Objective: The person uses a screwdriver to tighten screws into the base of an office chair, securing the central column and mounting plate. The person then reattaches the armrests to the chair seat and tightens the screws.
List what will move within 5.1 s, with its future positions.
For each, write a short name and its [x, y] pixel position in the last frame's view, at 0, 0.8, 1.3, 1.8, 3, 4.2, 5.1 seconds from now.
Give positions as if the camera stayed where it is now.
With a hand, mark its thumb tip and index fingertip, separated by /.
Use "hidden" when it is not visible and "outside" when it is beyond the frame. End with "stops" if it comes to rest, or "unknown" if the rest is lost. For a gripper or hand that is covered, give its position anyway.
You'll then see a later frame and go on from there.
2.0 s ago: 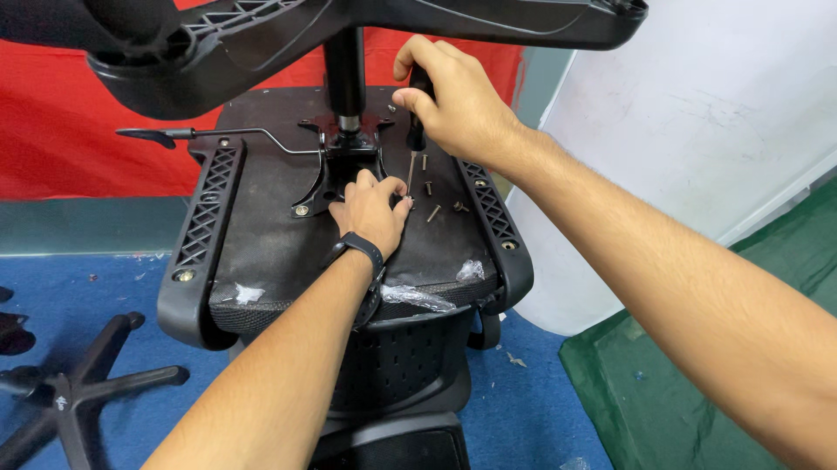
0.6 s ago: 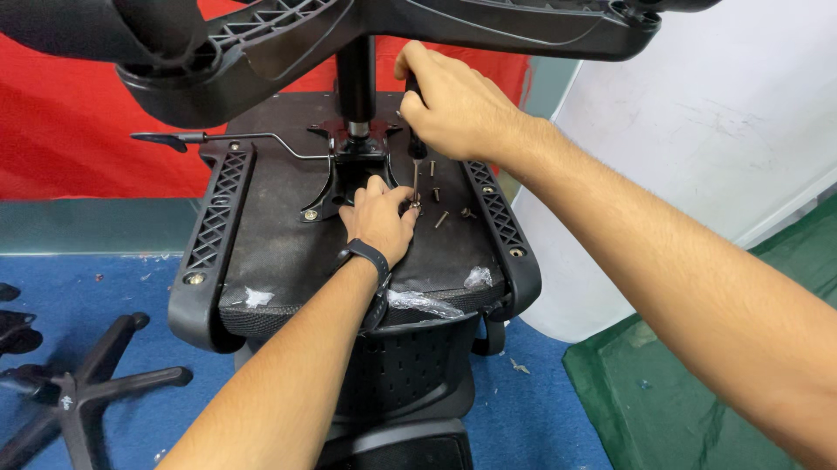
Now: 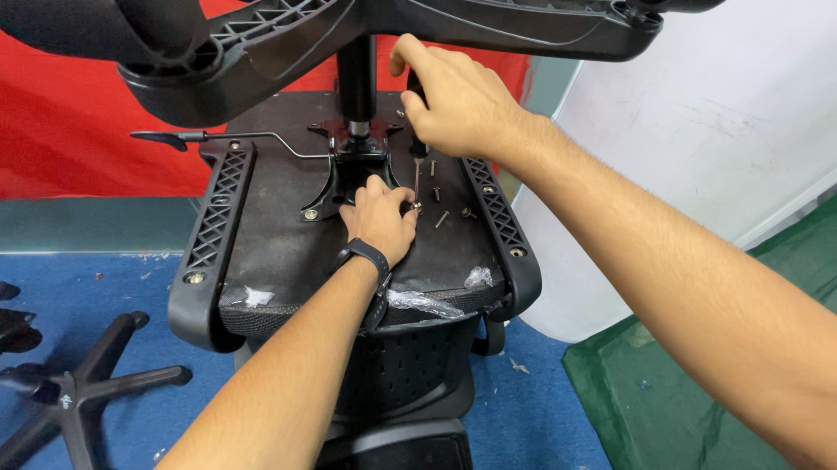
right hand: [408, 97]/[403, 68] [404, 92]/[430, 83] [405, 88]/[430, 93] [407, 88]/[430, 90] [387, 107]/[416, 85] [416, 91]/[424, 97] [422, 85]/[431, 87]

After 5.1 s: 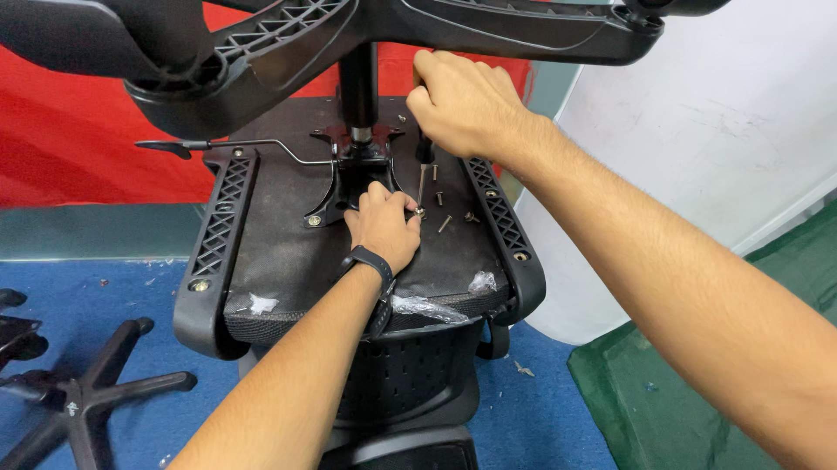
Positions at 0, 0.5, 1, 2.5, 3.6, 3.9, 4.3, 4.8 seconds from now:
left hand: [417, 223]/[412, 212] [418, 221]/[413, 212] [419, 221]/[412, 212] [413, 223]/[413, 199] [414, 220]/[412, 199] [418, 220]/[411, 200] [419, 219]/[405, 193] [418, 219]/[404, 194]
right hand: [424, 91]/[433, 93] [431, 91]/[431, 81] [430, 94]/[430, 82] [429, 97]/[439, 86] [404, 119]/[426, 95] [423, 115]/[434, 96] [421, 119]/[431, 89] [437, 112]/[440, 90]

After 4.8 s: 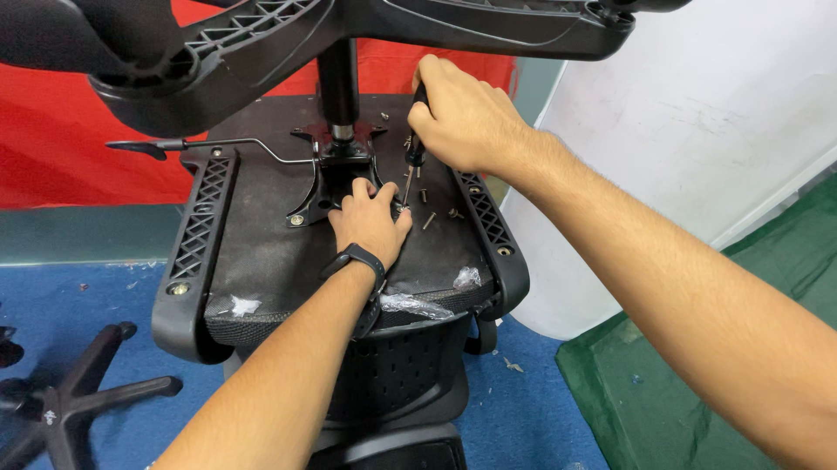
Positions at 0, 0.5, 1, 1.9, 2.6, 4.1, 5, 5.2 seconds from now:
left hand: [406, 216]/[392, 191] [408, 221]/[396, 191] [395, 223]/[394, 209] stops
right hand: [421, 107]/[424, 84] [407, 107]/[411, 85] [400, 96]/[410, 79] [404, 97]/[438, 93] [419, 102]/[421, 88] [392, 120]/[418, 102] [414, 106]/[418, 87] [398, 114]/[429, 98]

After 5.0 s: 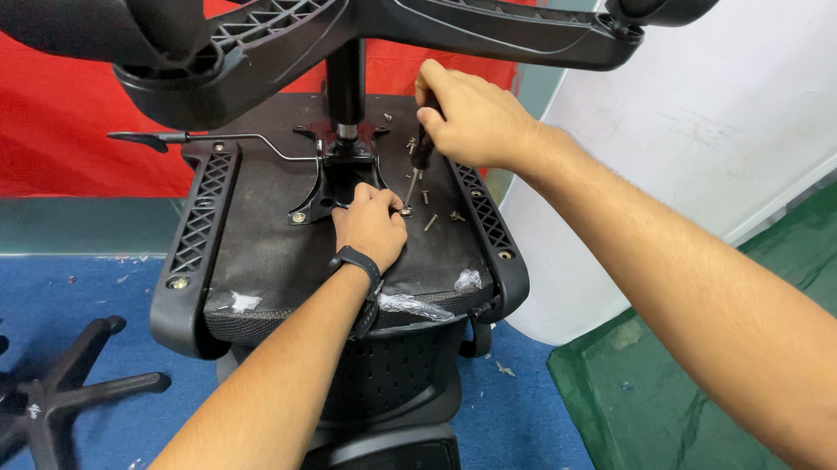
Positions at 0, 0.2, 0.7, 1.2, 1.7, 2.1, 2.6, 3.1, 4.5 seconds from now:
black-handled screwdriver: [424, 148] [422, 148] [420, 144] [428, 142] [420, 147] [408, 147] [404, 149] [415, 144] hidden
right hand: [421, 113]/[426, 94] [405, 119]/[435, 105] [410, 113]/[430, 97] [426, 109]/[437, 101] [424, 114]/[420, 99] [407, 112]/[414, 94] [390, 108]/[410, 99] [408, 125]/[425, 101] [394, 119]/[443, 112]

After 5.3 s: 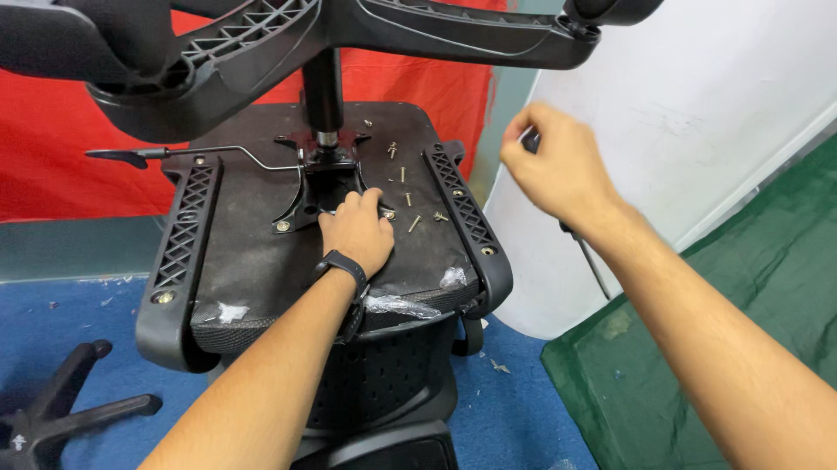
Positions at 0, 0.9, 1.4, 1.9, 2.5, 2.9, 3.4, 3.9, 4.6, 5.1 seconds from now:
black-handled screwdriver: [570, 225] [551, 308] [541, 358] [506, 395] hidden hidden hidden hidden hidden hidden
black office chair: [330, 225] [330, 223] [324, 225] [335, 226] [343, 239] [350, 229] [359, 223] [371, 229] [368, 243] [358, 238]
left hand: [382, 221]/[376, 196] [388, 231]/[375, 207] [374, 247]/[361, 220] [342, 255]/[348, 229] [381, 369]/[338, 315] [366, 358]/[342, 302] [324, 364]/[310, 302] [223, 357]/[230, 293] [324, 336]/[332, 265] [305, 328]/[316, 261]
right hand: [508, 139]/[509, 138] [478, 247]/[496, 277] [451, 286]/[483, 335] [408, 313]/[439, 367] [426, 295]/[450, 269] [473, 268]/[470, 208] [460, 273]/[463, 224] [411, 316]/[449, 288] [358, 330]/[400, 311] [369, 351]/[375, 303]

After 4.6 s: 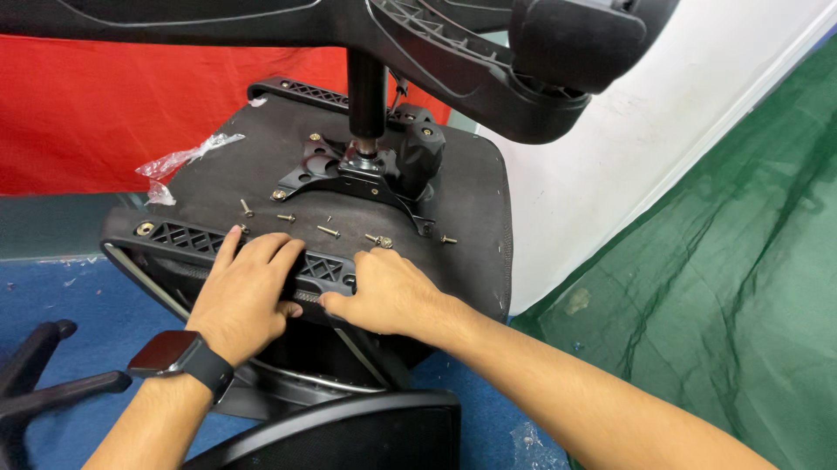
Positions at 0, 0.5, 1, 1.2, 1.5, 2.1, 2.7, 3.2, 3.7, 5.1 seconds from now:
black-handled screwdriver: hidden hidden [423, 349] hidden hidden hidden [409, 291] [435, 306] [424, 317] [350, 190]
silver screw with washer: [385, 242] [385, 242] [385, 242] hidden hidden hidden [331, 247] [363, 251] [354, 251] [338, 257]
left hand: [293, 311]/[302, 239] [273, 303]/[285, 236] [255, 299]/[276, 232] [249, 302]/[274, 231] [242, 298]/[271, 228] [208, 279]/[252, 227] [191, 250]/[244, 205] [337, 269]/[340, 257] [334, 281]/[340, 262] [340, 291]/[337, 274]
right hand: [327, 304]/[370, 287] [338, 324]/[345, 279] [324, 329]/[334, 274] [345, 256]/[353, 259] [350, 254]/[362, 243] [334, 267]/[337, 264] [340, 261]/[346, 252] [374, 260]/[364, 259] [360, 264]/[352, 265] [328, 178]/[331, 146]

